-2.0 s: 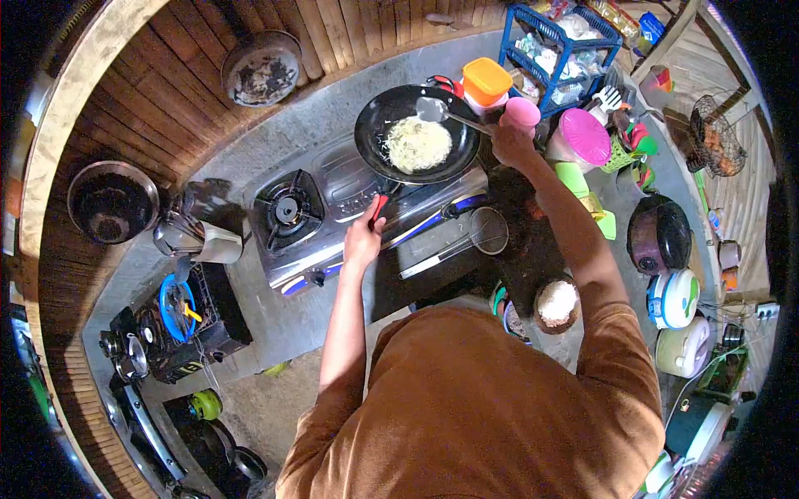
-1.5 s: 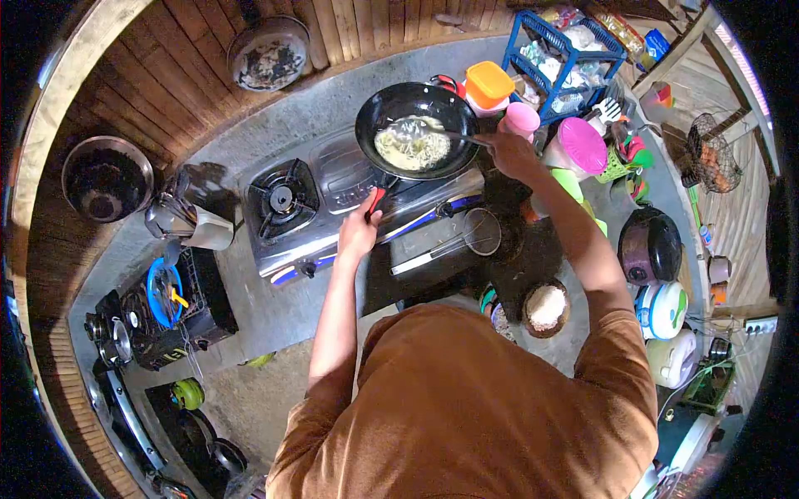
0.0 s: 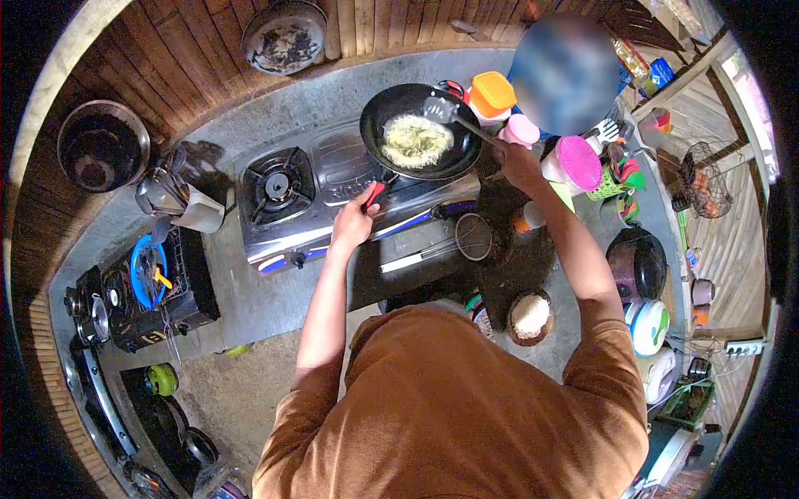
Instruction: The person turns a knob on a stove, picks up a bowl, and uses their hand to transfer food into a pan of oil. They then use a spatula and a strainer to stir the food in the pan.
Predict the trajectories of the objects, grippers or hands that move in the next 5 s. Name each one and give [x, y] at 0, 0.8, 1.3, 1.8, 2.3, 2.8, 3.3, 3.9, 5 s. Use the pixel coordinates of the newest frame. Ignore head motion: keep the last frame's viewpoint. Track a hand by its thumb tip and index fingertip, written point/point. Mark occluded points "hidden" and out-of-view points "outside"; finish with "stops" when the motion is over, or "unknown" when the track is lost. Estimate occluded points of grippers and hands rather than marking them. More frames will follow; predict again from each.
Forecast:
metal spatula: [464, 124] [468, 119] [484, 120] [426, 111] [467, 121] [453, 131] [454, 153] [464, 154] [458, 126]
right hand: [500, 155]/[498, 142] [501, 152]/[498, 135] [509, 132]/[515, 132] [461, 112]/[464, 112] [507, 146]/[505, 141] [495, 151]/[491, 143] [493, 170]/[486, 159] [492, 170]/[486, 163] [498, 159]/[497, 148]

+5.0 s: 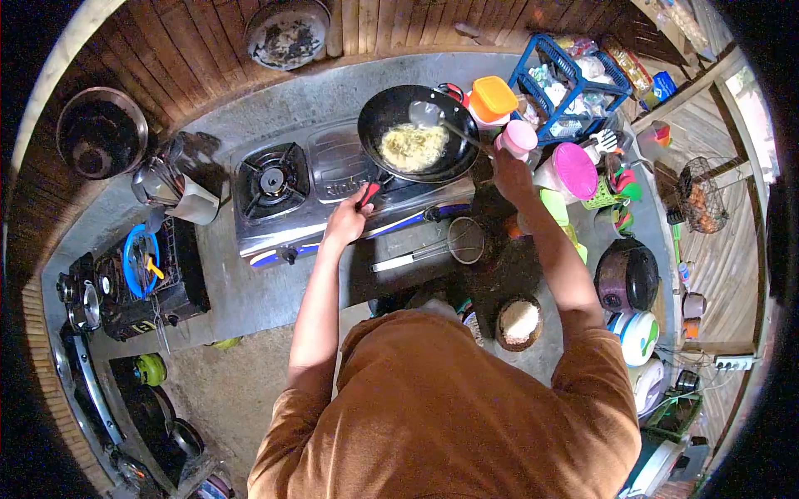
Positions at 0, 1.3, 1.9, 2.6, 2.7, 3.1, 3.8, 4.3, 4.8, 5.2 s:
metal spatula: [456, 130] [461, 148] [437, 162] [435, 173] [435, 162] [473, 139] [466, 132] [458, 138] [450, 163] [477, 131]
right hand: [495, 164]/[494, 153] [499, 164]/[494, 159] [465, 189]/[461, 182] [465, 194]/[461, 188] [467, 191]/[463, 187] [495, 168]/[496, 160] [490, 161]/[488, 150] [493, 162]/[489, 152] [484, 181]/[477, 172] [504, 157]/[503, 144]

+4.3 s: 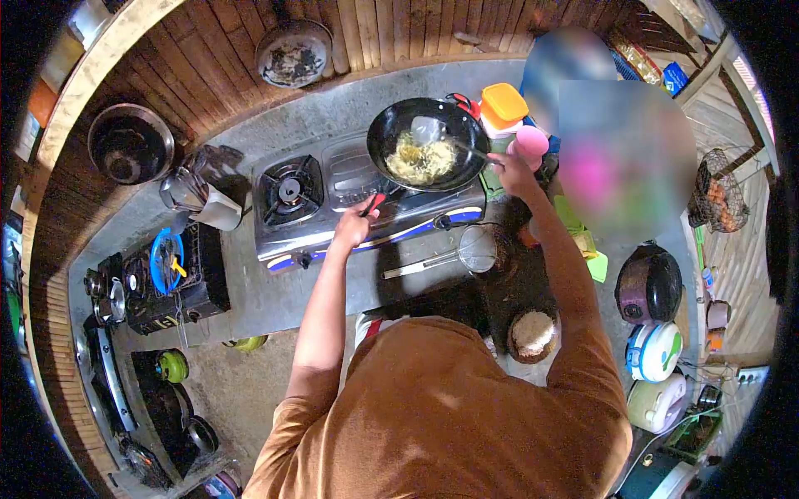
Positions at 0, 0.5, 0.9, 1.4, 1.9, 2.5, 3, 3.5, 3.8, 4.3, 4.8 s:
metal spatula: [459, 145] [454, 170] [480, 137] [471, 138] [448, 159] [453, 151] [472, 171] [431, 167] [457, 139] [452, 166] [470, 154]
right hand: [495, 167]/[491, 157] [488, 187]/[482, 179] [509, 162]/[508, 149] [501, 168]/[496, 157] [482, 174]/[478, 170] [481, 169]/[478, 164] [524, 188]/[510, 173] [463, 196]/[455, 180] [486, 169]/[481, 158] [488, 186]/[485, 177] [502, 166]/[500, 154]

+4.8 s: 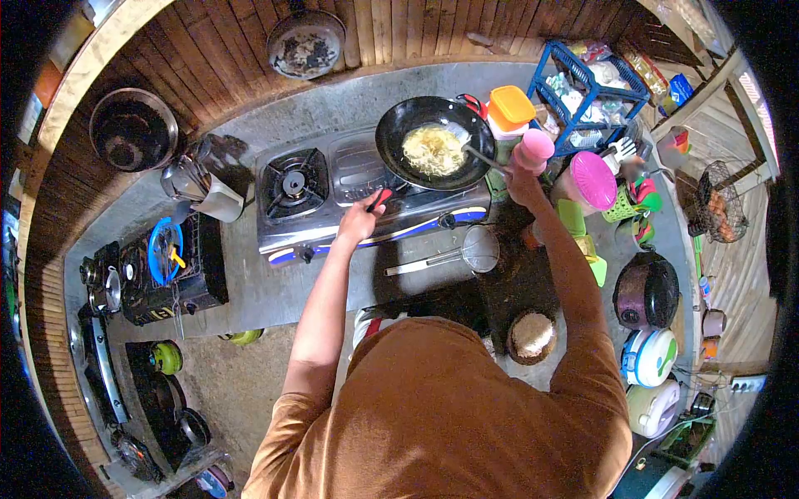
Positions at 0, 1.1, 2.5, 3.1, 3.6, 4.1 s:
metal spatula: [478, 155] [481, 131] [481, 148] [489, 143] [463, 145] [461, 157]
right hand: [510, 168]/[508, 155] [512, 169]/[510, 157] [511, 172]/[511, 161] [516, 165]/[514, 153] [497, 173]/[494, 163] [492, 171]/[488, 161]

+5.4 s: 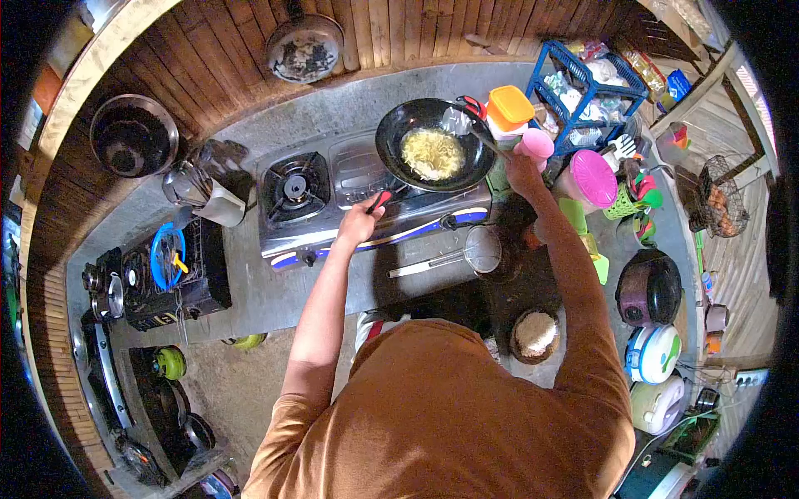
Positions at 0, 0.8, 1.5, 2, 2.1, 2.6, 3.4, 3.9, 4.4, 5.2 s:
metal spatula: [482, 138] [482, 143] [488, 143] [475, 144] [485, 136] [471, 145] [465, 143] [466, 163] [489, 143] [476, 151]
right hand: [508, 162]/[506, 152] [511, 164]/[507, 154] [516, 169]/[514, 155] [507, 174]/[503, 163] [513, 167]/[512, 156] [509, 169]/[506, 158] [503, 166]/[499, 155] [501, 183]/[498, 174] [519, 162]/[518, 155] [506, 175]/[505, 168]

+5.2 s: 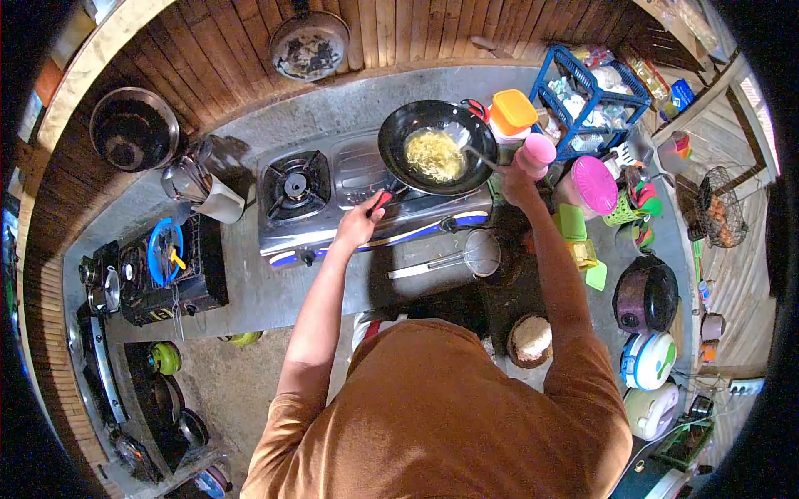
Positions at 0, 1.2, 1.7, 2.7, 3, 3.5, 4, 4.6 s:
metal spatula: [478, 155] [462, 153] [465, 167] [469, 154] [480, 145] [472, 148] [466, 163] [458, 167]
right hand: [508, 179]/[506, 173] [489, 186]/[486, 173] [494, 186]/[492, 178] [498, 182]/[494, 175] [504, 169]/[504, 166] [505, 180]/[499, 168] [497, 187]/[491, 176] [491, 187]/[487, 176]

